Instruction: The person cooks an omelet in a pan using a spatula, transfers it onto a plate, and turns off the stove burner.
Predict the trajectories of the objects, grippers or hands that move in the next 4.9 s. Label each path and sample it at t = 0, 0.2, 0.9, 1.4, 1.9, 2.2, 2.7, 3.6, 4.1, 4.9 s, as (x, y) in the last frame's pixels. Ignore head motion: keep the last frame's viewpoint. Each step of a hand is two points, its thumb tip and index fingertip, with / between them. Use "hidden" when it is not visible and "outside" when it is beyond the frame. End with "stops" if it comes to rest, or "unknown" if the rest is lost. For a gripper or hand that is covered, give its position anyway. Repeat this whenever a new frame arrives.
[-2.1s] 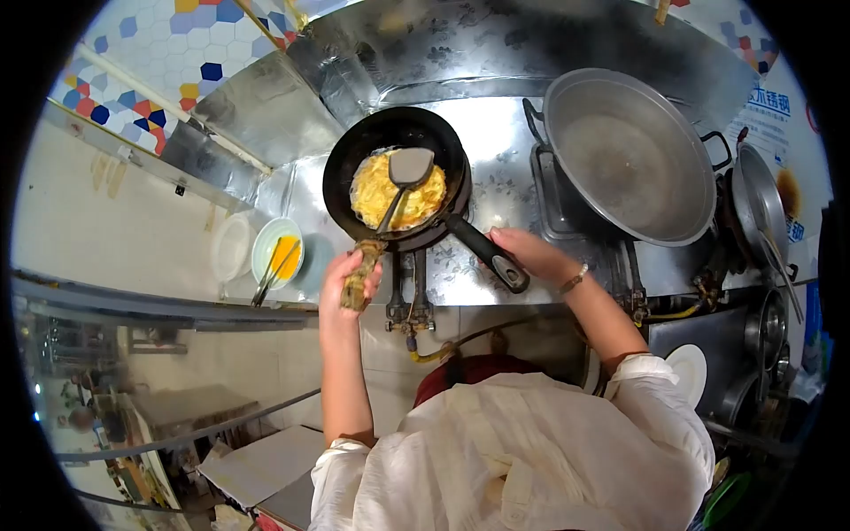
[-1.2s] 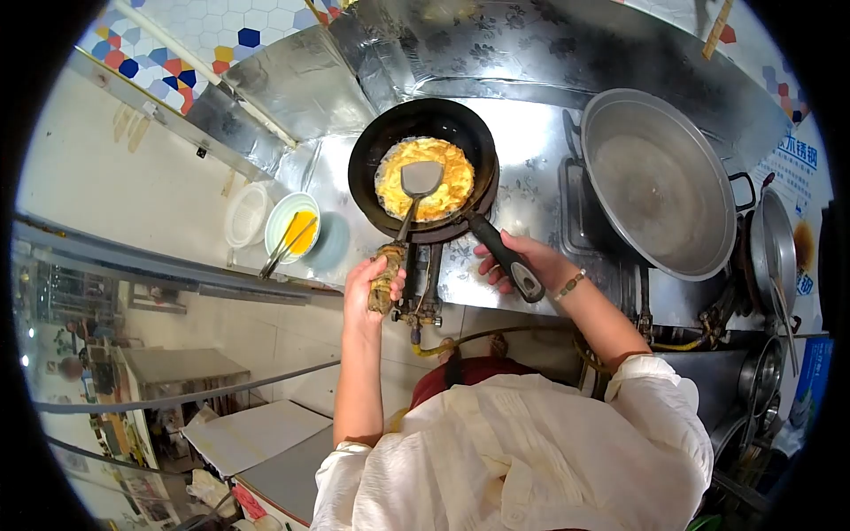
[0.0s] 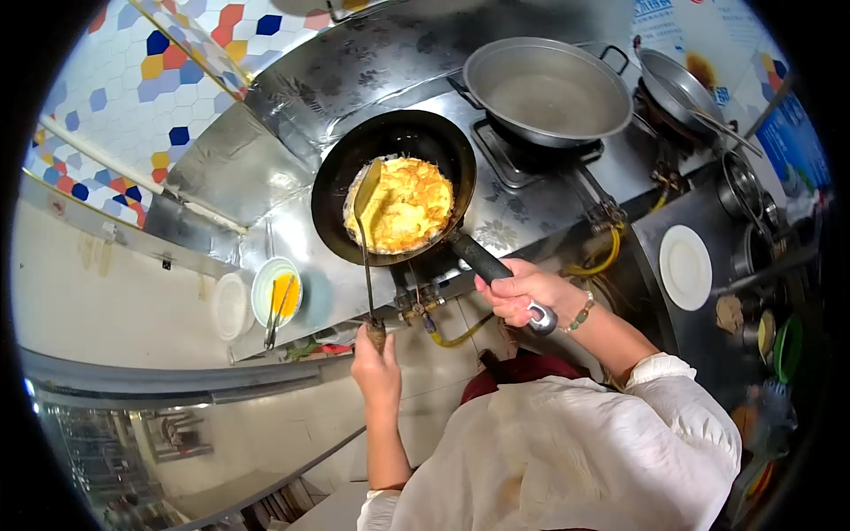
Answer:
black frying pan: (394, 187) (436, 201) (650, 293) (704, 292) (726, 322) (739, 368) (739, 413) (748, 431) (747, 437) (752, 449)
metal spatula with wooden handle: (367, 263) (377, 260) (582, 327) (623, 311) (668, 294) (680, 219) (688, 265) (734, 371) (753, 407) (764, 434)
golden omelet: (401, 204) (433, 221) (660, 309) (712, 305) (725, 319) (736, 360) (740, 406) (749, 433) (748, 442) (752, 461)
round white plate: (685, 267) (685, 267) (685, 267) (685, 267) (685, 267) (685, 267) (692, 296) hidden hidden (738, 442)
left hand: (388, 336)/(363, 323) (409, 349)/(381, 334) (589, 397)/(574, 386) (604, 384)/(599, 367) (656, 370)/(653, 348) (665, 268)/(665, 256) (682, 313)/(677, 303) (700, 417)/(706, 398) (738, 417)/(751, 405) (776, 429)/(780, 420)
right hand: (498, 283)/(485, 285) (539, 308)/(530, 311) (685, 374)/(675, 373) (704, 402)/(697, 393) (702, 449)/(696, 434) (700, 481)/(696, 471) (696, 501)/(694, 497) (701, 509)/(700, 498) (703, 507)/(701, 497) (705, 518)/(707, 510)

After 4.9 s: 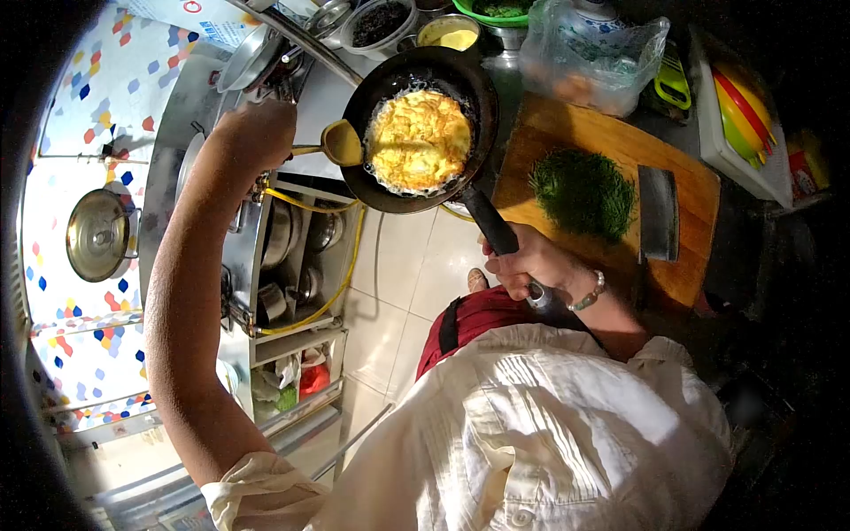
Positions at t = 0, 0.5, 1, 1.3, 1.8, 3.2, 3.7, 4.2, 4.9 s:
black frying pan: (420, 130) (411, 133) (400, 136) (397, 136) (376, 146) (362, 152) (368, 145) (361, 152) (369, 131)
metal spatula with wooden handle: (303, 149) (318, 215) (325, 225) (328, 224) (345, 220) (362, 216) (368, 217) (359, 214) (342, 204)
golden omelet: (418, 139) (418, 143) (412, 146) (411, 148) (398, 142) (390, 135) (402, 136) (401, 133) (390, 108)
left hand: (271, 140)/(269, 131) (290, 248)/(279, 239) (297, 260)/(289, 250) (298, 257)/(292, 251) (326, 263)/(317, 252) (367, 285)/(364, 267) (355, 287)/(361, 270) (342, 280)/(353, 261) (327, 278)/(338, 256)
right hand: (493, 270)/(493, 254) (507, 262)/(505, 248) (539, 234)/(531, 220) (537, 232)/(527, 220) (536, 234)/(523, 220) (509, 240)/(498, 227) (517, 241)/(507, 226) (536, 238)/(521, 221) (519, 224)/(505, 213)

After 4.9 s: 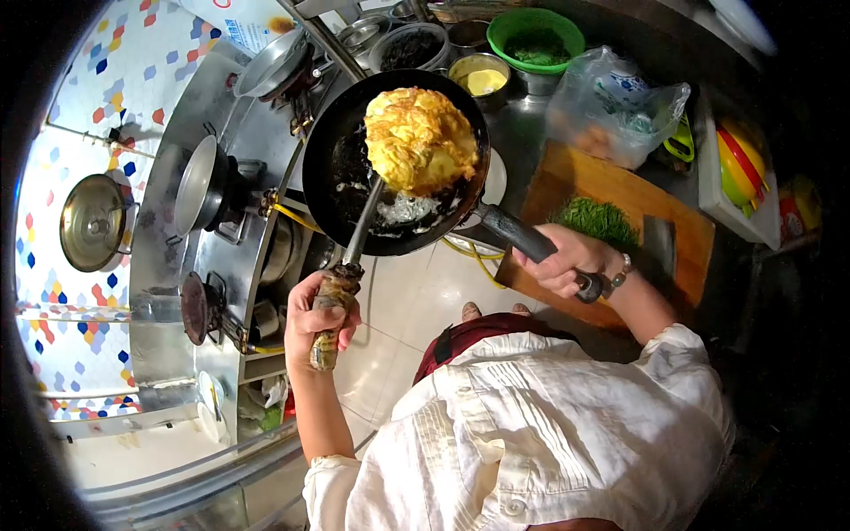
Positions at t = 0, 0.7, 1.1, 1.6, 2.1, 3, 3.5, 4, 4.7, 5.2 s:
black frying pan: (396, 162) (424, 147) (433, 161) (464, 181) (532, 214) (597, 220) (595, 225) (600, 224) (595, 211) (596, 211)
metal spatula with wooden handle: (359, 236) (260, 189) (278, 200) (332, 208) (339, 192) (417, 233) (409, 220) (428, 204) (400, 234) (389, 238)
golden omelet: (420, 139) (336, 74) (349, 80) (393, 106) (401, 92) (455, 175) (450, 174) (453, 166) (449, 181) (473, 175)
left hand: (337, 315)/(349, 291) (237, 298)/(248, 262) (248, 299)/(264, 264) (299, 286)/(319, 259) (310, 248)/(328, 228) (411, 257)/(415, 257) (393, 228)/(399, 228) (402, 213)/(404, 216) (379, 228)/(381, 243) (352, 236)/(355, 256)
right hand: (543, 275)/(527, 261) (536, 267)/(522, 254) (532, 274)/(527, 268) (554, 288)/(547, 282) (625, 356)/(609, 342) (652, 399)/(640, 379) (651, 406)/(640, 383) (653, 403)/(642, 378) stops

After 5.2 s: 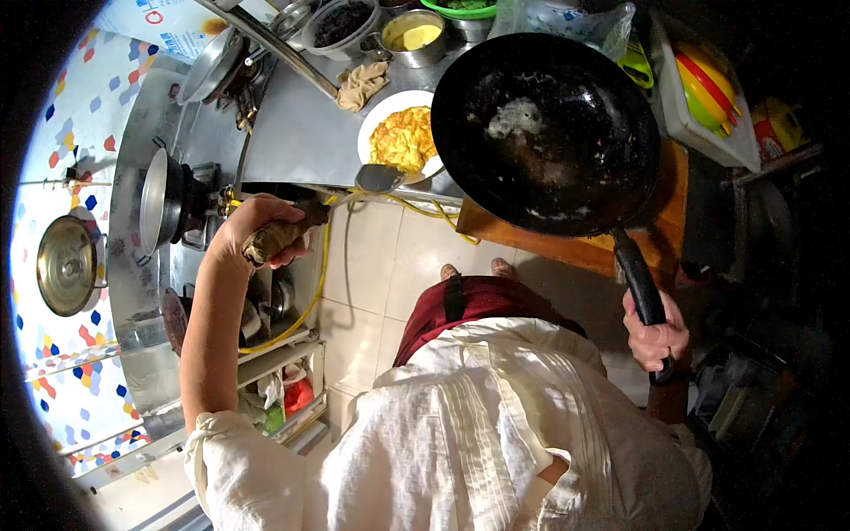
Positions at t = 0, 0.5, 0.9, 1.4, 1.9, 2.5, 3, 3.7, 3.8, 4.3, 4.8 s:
black frying pan: (546, 135) (547, 132) (548, 128) (500, 135) (430, 140) (345, 202) (305, 265) (300, 273) (300, 274) (306, 273) (310, 275)
metal spatula with wooden handle: (332, 202) (367, 187) (372, 190) (285, 167) (322, 238) (254, 269) (259, 280) (259, 287) (256, 290) (265, 299) (276, 309)
left hand: (294, 207)/(301, 227) (350, 224)/(345, 224) (358, 235)/(360, 231) (288, 264)/(275, 226) (291, 319)/(287, 267) (230, 347)/(231, 299) (242, 337)/(242, 305) (232, 345)/(237, 309) (227, 354)/(230, 319) (238, 361)/(237, 326) (240, 368)/(242, 337)
right hand: (651, 333)/(635, 305) (656, 324)/(631, 307) (638, 334)/(626, 308) (606, 329)/(590, 303) (539, 293)/(528, 275) (500, 295)/(484, 284) (450, 334)/(434, 320) (439, 353)/(430, 337) (441, 355)/(431, 340) (450, 354)/(437, 339) (455, 352)/(441, 339)

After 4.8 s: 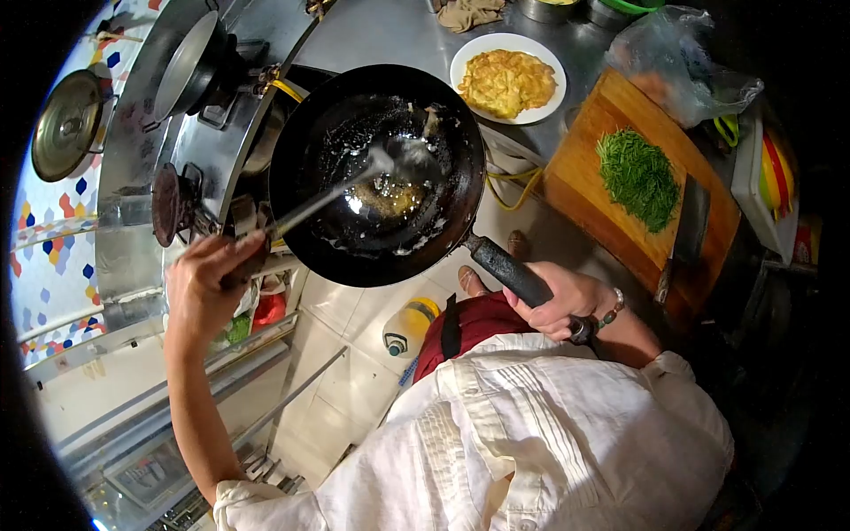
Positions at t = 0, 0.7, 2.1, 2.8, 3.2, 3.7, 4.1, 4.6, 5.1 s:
black frying pan: (377, 175) hidden (398, 164) (435, 91) (421, 111) (410, 127) (396, 141) (381, 159) (390, 126)
metal spatula with wooden handle: (315, 206) (310, 198) (342, 171) (405, 95) (429, 118) (432, 125) (337, 172) (346, 163) (352, 124)
left hand: (238, 273)/(257, 231) (250, 269)/(270, 227) (293, 184)/(312, 180) (394, 117)/(387, 96) (402, 168)/(424, 121) (401, 177)/(416, 132) (294, 221)/(300, 195) (277, 190)/(299, 165) (226, 170)/(270, 138)

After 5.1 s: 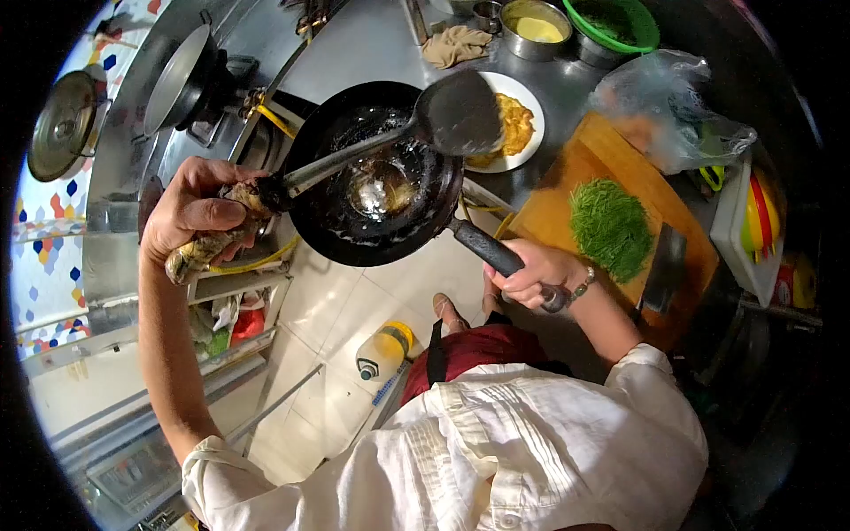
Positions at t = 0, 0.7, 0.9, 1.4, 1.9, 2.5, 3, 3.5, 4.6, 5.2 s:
black frying pan: (375, 174) (373, 172) (371, 171) (373, 166) (359, 181) (238, 238) (138, 281) (118, 233) (139, 208) (139, 208)
metal spatula with wooden handle: (339, 161) (427, 159) (428, 152) (282, 178) (278, 249) (296, 262) (209, 248) (143, 244) stops
left hand: (241, 222)/(275, 190) (356, 210)/(389, 173) (354, 213)/(386, 172) (264, 260)/(256, 224) (266, 311)/(258, 286) (272, 347)/(248, 326) (160, 323)/(140, 319) (149, 361)/(151, 362) (120, 248)/(119, 238) (118, 105)/(115, 99)
right hand: (509, 290)/(495, 277) (511, 284)/(497, 273) (509, 285)/(495, 274) (510, 290)/(494, 273) (503, 296)/(486, 280) (380, 302)/(374, 288) (184, 289)/(185, 286) (143, 243)/(143, 241) (154, 195)/(167, 202) unknown

